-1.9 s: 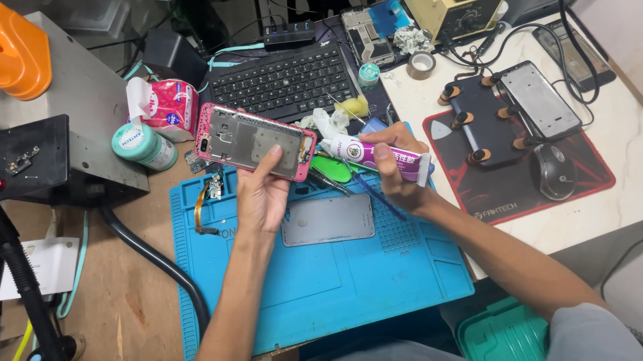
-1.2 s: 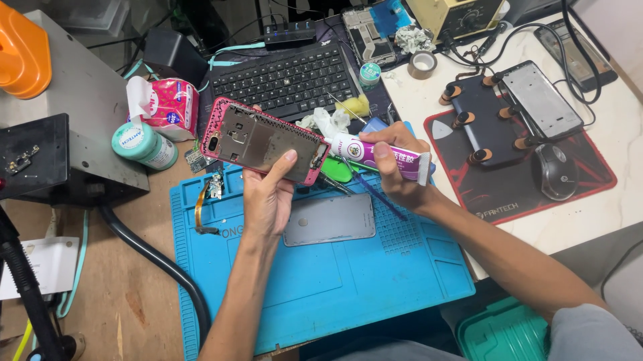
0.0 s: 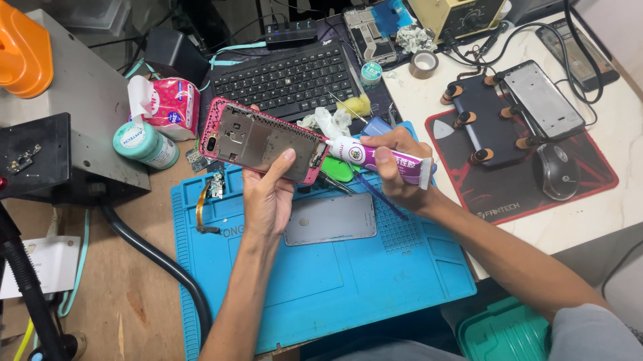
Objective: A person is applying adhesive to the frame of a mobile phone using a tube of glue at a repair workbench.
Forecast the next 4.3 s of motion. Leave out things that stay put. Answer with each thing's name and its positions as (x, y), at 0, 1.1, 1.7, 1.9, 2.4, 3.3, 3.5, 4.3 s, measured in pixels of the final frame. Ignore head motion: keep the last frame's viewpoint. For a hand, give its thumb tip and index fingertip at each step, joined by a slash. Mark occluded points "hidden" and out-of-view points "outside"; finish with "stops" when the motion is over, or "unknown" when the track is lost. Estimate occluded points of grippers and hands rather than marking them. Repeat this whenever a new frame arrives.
purple and white glue tube: (380, 159) (377, 160) (379, 159) (378, 160) (375, 163) (370, 171) (370, 171) (365, 178)
right hand: (370, 158)/(369, 147) (369, 160)/(369, 152) (375, 153)/(370, 144) (367, 160)/(368, 151) (360, 162)/(366, 159) (356, 168)/(359, 166) (353, 173)/(358, 169) (362, 175)/(357, 168)

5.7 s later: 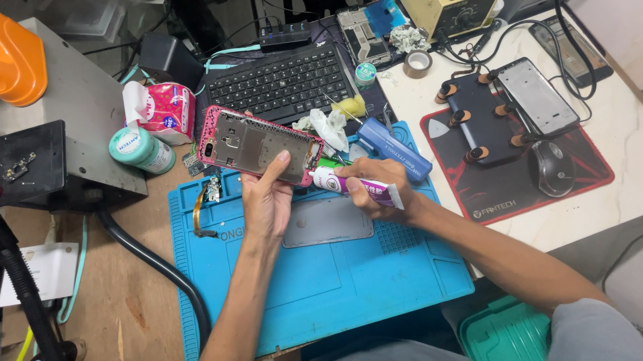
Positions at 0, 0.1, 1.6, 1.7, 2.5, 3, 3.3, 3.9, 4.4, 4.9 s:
pink phone frame: (261, 146) (262, 146) (264, 147) (261, 148) (263, 147) (265, 147) (267, 148) (309, 140) (306, 171) (312, 188)
purple and white glue tube: (357, 187) (357, 187) (354, 192) (355, 190) (353, 194) (361, 183) (376, 167) (407, 154) (393, 168) (386, 164)
left hand: (286, 153)/(268, 136) (287, 153)/(269, 136) (288, 152)/(270, 135) (286, 152)/(268, 136) (288, 153)/(270, 136) (287, 154)/(269, 138) (289, 154)/(270, 134) (322, 170)/(301, 133) (294, 156)/(287, 145) (311, 160)/(307, 153)
right hand: (349, 183)/(341, 176) (347, 185)/(341, 177) (344, 185)/(337, 182) (347, 183)/(339, 180) (345, 187)/(334, 186) (358, 178)/(345, 171) (380, 157)/(365, 151) (420, 147)/(405, 132) (398, 159)/(385, 151) (395, 154)/(381, 144)

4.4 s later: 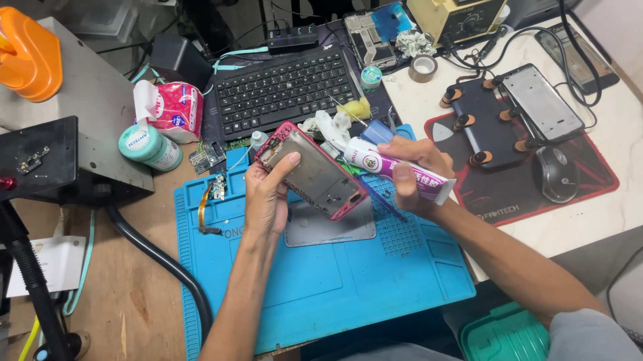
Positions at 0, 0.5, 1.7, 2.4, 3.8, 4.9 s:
pink phone frame: (310, 171) (316, 188) (317, 192) (310, 183) (294, 190) (296, 196)
purple and white glue tube: (396, 169) (389, 165) (383, 164) (391, 141) (360, 154) (361, 168)
left hand: (298, 156)/(292, 145) (316, 160)/(311, 153) (323, 162)/(318, 156) (307, 156)/(302, 148) (287, 166)/(285, 155) (298, 172)/(295, 161)
right hand: (401, 161)/(388, 153) (399, 156)/(384, 146) (387, 155)/(375, 148) (402, 125)/(378, 125) (370, 153)/(352, 135) (363, 164)/(360, 153)

